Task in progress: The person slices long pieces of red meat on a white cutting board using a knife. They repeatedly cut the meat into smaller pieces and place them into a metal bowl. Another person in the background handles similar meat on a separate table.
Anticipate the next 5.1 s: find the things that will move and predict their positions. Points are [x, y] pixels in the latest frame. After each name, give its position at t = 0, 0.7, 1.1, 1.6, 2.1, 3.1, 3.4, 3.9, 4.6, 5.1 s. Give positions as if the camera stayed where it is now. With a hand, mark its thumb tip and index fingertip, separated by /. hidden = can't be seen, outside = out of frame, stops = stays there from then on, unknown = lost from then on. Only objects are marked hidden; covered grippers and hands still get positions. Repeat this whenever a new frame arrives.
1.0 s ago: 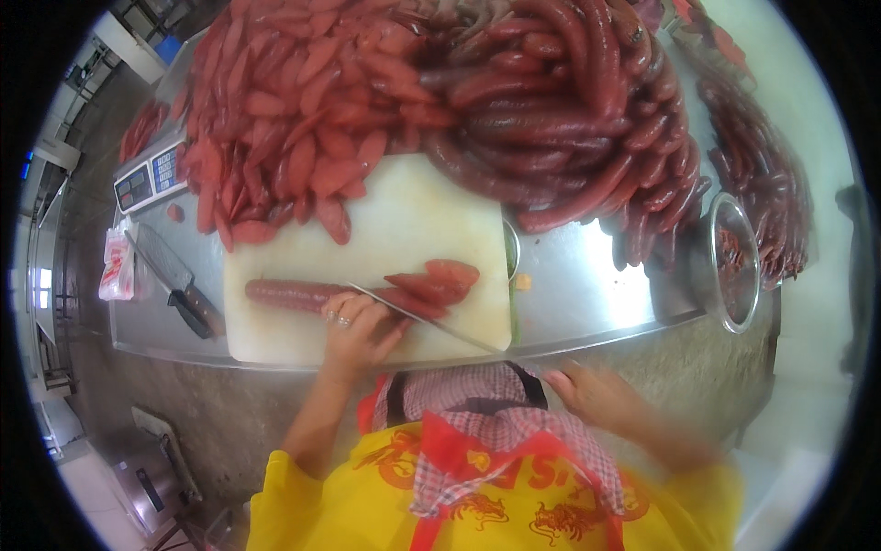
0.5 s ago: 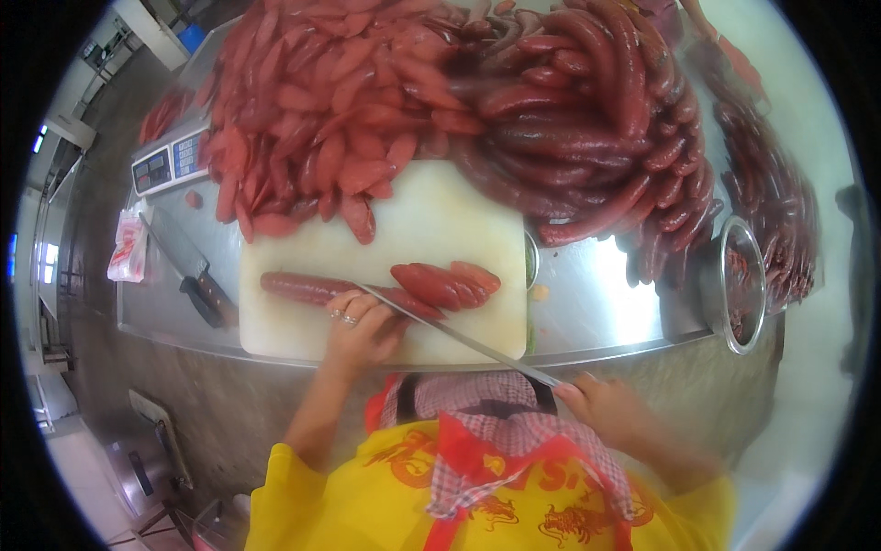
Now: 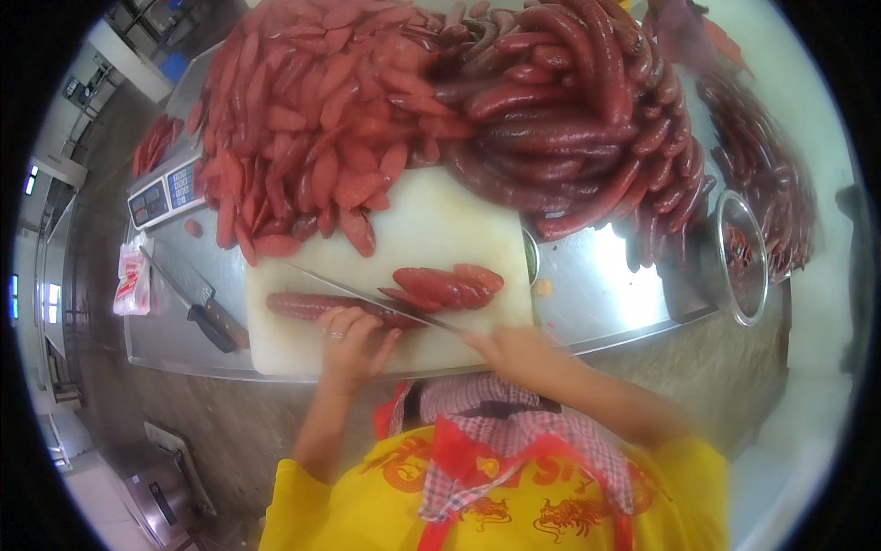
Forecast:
long kitchen knife: [399, 310] [414, 331] [370, 307] [423, 344] [434, 360] [342, 313] [392, 351] [397, 357] [391, 359] [352, 323]
long red sausage: [344, 310] [333, 308] [329, 310] [325, 310] [317, 307] [302, 306] [299, 306] [294, 305] [289, 306] [286, 305]
left hand: [390, 331]/[381, 321] [377, 332]/[366, 321] [378, 335]/[369, 325] [359, 334]/[351, 323] [352, 332]/[340, 318] [324, 330]/[315, 317] [322, 329]/[313, 315] [309, 327]/[299, 313] [298, 324]/[287, 311] [282, 315]/[275, 308]
right hand: [471, 351]/[490, 345] [513, 384]/[509, 366] [442, 345]/[429, 328] [487, 401]/[510, 381] [515, 412]/[538, 411] [400, 349]/[427, 353] [464, 396]/[489, 400] [462, 412]/[490, 407] [458, 407]/[490, 405] [398, 354]/[423, 352]

